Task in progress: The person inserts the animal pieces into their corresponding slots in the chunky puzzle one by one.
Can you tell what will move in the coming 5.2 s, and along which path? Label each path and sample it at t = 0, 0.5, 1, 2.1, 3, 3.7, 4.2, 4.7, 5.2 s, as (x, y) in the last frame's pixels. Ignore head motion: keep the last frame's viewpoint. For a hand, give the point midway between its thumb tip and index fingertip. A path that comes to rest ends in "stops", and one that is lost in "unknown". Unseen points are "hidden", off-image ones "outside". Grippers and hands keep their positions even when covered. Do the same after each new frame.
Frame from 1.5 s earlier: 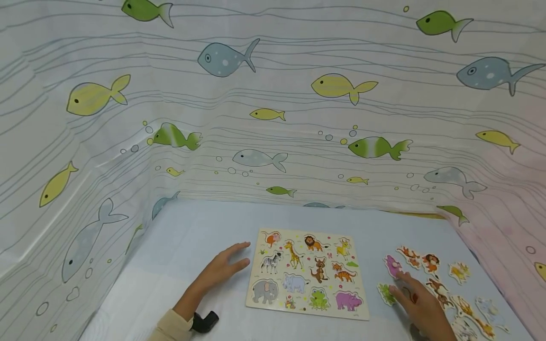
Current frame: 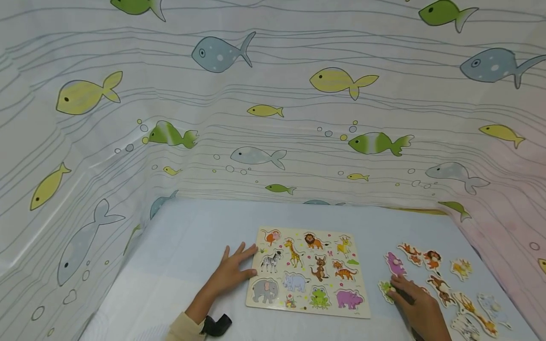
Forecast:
green frog puzzle piece: (387, 291) (388, 291) (389, 289) (380, 285) (353, 285) (333, 286) (323, 291) (319, 295) (319, 296)
right hand: (385, 290) (385, 290) (387, 288) (377, 283) (348, 283) (326, 284) (317, 288) (313, 293) (312, 294)

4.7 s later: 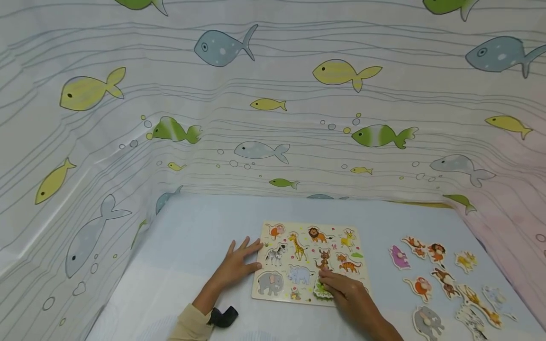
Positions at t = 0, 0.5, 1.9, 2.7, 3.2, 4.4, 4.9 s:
right hand: (317, 286) (316, 287) (316, 288) (315, 289) (317, 285) (414, 303) (416, 317)

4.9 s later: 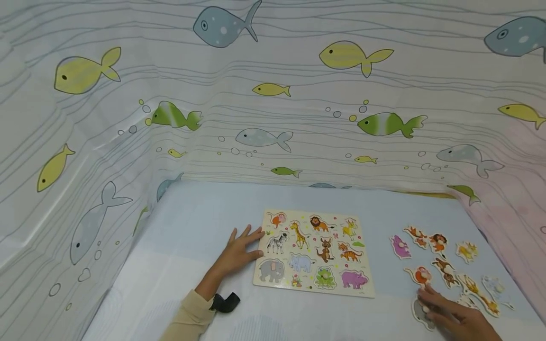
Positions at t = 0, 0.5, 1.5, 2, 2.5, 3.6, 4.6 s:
gray elephant puzzle piece: (425, 313) (424, 313) (421, 312) (407, 295) (383, 285) (328, 267) (292, 267)
right hand: (415, 306) (413, 309) (413, 308) (402, 297) (377, 282) (323, 263) (285, 265)

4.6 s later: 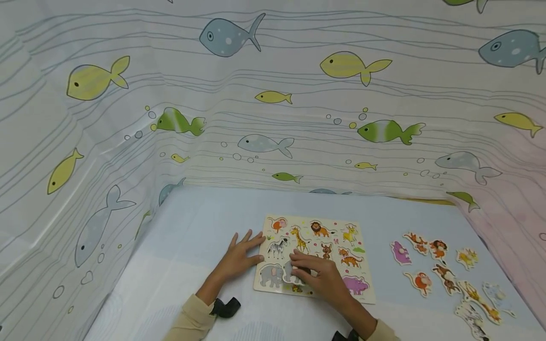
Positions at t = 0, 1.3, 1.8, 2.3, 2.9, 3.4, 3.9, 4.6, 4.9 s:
gray elephant puzzle piece: (293, 271) (270, 276) stops
right hand: (286, 269) (262, 274) (260, 274) (259, 274) (259, 274) (258, 273) (259, 273) (260, 266) (282, 260)

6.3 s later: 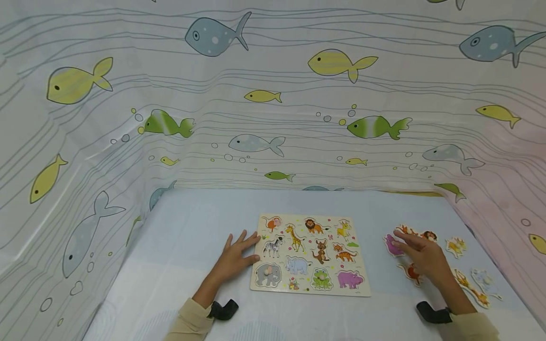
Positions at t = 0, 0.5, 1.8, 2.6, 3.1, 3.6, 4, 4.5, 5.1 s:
purple hippo puzzle piece: (394, 245) (394, 244) (393, 245) (389, 246) (389, 247) (380, 254) (371, 260) (357, 270) (348, 275)
right hand: (392, 239) (390, 240) (388, 242) (386, 245) (385, 247) (378, 253) (368, 260) (353, 269) (345, 275)

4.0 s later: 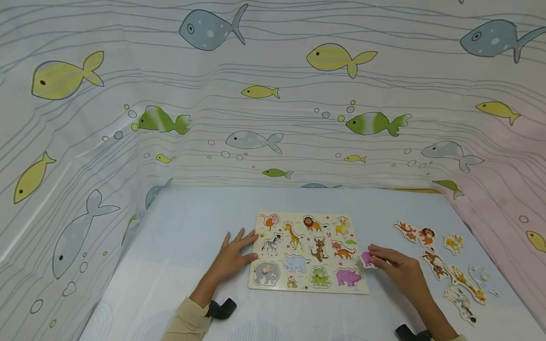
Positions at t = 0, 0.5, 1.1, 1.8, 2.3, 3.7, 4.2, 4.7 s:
purple hippo puzzle piece: (369, 259) (356, 268) (347, 274) stops
right hand: (366, 258) (352, 267) (343, 273) (341, 276) (340, 276) (340, 277) (339, 276) (363, 258)

